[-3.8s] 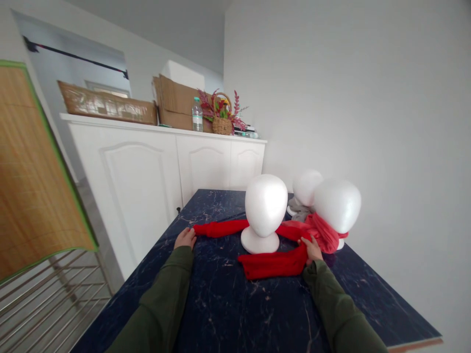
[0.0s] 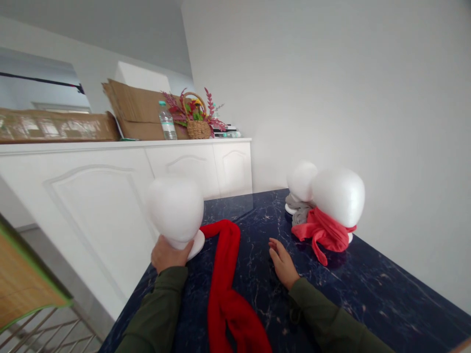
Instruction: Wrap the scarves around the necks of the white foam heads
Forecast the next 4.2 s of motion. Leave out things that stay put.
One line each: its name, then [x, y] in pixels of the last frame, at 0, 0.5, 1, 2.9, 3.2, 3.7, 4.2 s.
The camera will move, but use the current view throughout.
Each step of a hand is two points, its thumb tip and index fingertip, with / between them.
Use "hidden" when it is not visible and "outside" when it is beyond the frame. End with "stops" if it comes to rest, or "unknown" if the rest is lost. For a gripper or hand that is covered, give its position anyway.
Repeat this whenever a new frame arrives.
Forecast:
white foam head: [177, 216] [166, 222] [168, 212] stops
white foam head: [338, 202] [338, 202] [338, 202] [335, 202] [331, 202] [297, 211] [297, 224]
coral pink scarf: [324, 230] [324, 230] [324, 230] [319, 232] [320, 234] [300, 253] [260, 244]
left hand: [192, 241]/[170, 239] [187, 250]/[160, 249] [190, 236]/[161, 235] [313, 270]/[310, 256] [330, 253]/[316, 235] [295, 246]/[291, 237] [248, 244]/[239, 238]
right hand: [271, 250]/[269, 240] [270, 251]/[267, 244] [270, 250]/[266, 244] [350, 228]/[350, 235] [347, 234]/[347, 235] [336, 244]/[328, 235] [325, 252]/[322, 247]

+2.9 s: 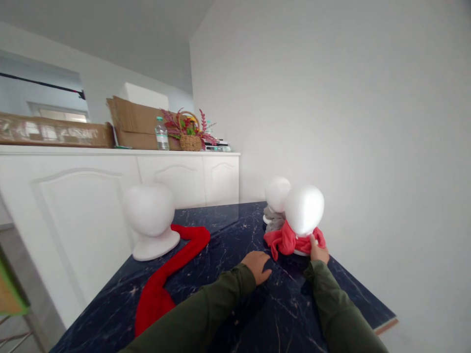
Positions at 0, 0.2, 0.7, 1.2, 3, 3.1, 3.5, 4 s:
white foam head: [303, 214] [299, 214] [269, 220] [269, 233] [256, 236] [256, 236] [256, 236] [269, 232]
coral pink scarf: [288, 241] [289, 242] [269, 259] [233, 249] [215, 259] [180, 290] [190, 272] [190, 272]
left hand: [271, 272]/[272, 259] [290, 258]/[282, 242] [257, 249]/[256, 242] [216, 246]/[211, 241] [192, 236]/[190, 229] [185, 244]/[185, 241] [191, 291]/[198, 286] [193, 288]/[197, 284]
right hand: [310, 237]/[312, 243] [308, 242]/[309, 244] [298, 251]/[294, 243] [287, 257]/[286, 254] [186, 332]/[193, 286] outside/[187, 327] [271, 266]/[284, 277] [267, 259]/[279, 248]

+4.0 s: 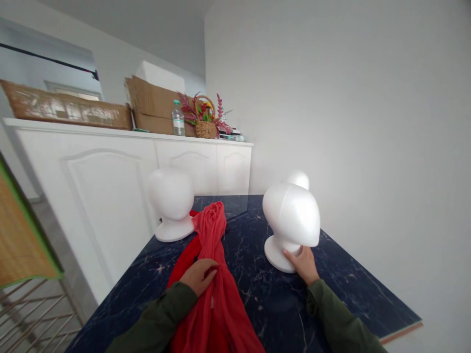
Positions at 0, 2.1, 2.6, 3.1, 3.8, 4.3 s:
white foam head: [291, 224] [137, 230] stops
white foam head: [298, 180] [298, 180] [295, 190] [294, 198] [284, 222] [258, 226]
gray scarf: hidden [290, 217] [291, 218] [290, 232] [284, 278] [270, 291]
right hand: [286, 250]/[297, 240] [291, 216]/[307, 214] [294, 217]/[298, 216] [297, 228]/[296, 226] [290, 271]/[284, 257] [283, 311]/[287, 287]

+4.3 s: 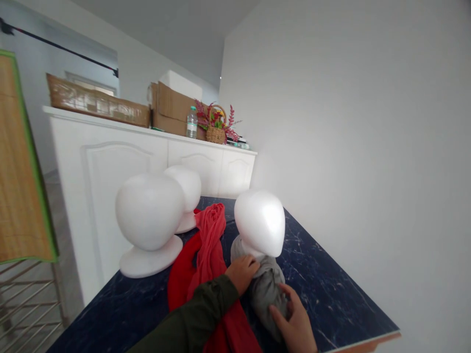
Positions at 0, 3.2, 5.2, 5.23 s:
white foam head: [259, 226] [79, 257] stops
gray scarf: [266, 284] hidden [207, 246] [207, 246]
right hand: [275, 306]/[280, 286] [250, 299]/[246, 303] [263, 269]/[259, 269] [261, 269]/[257, 270]

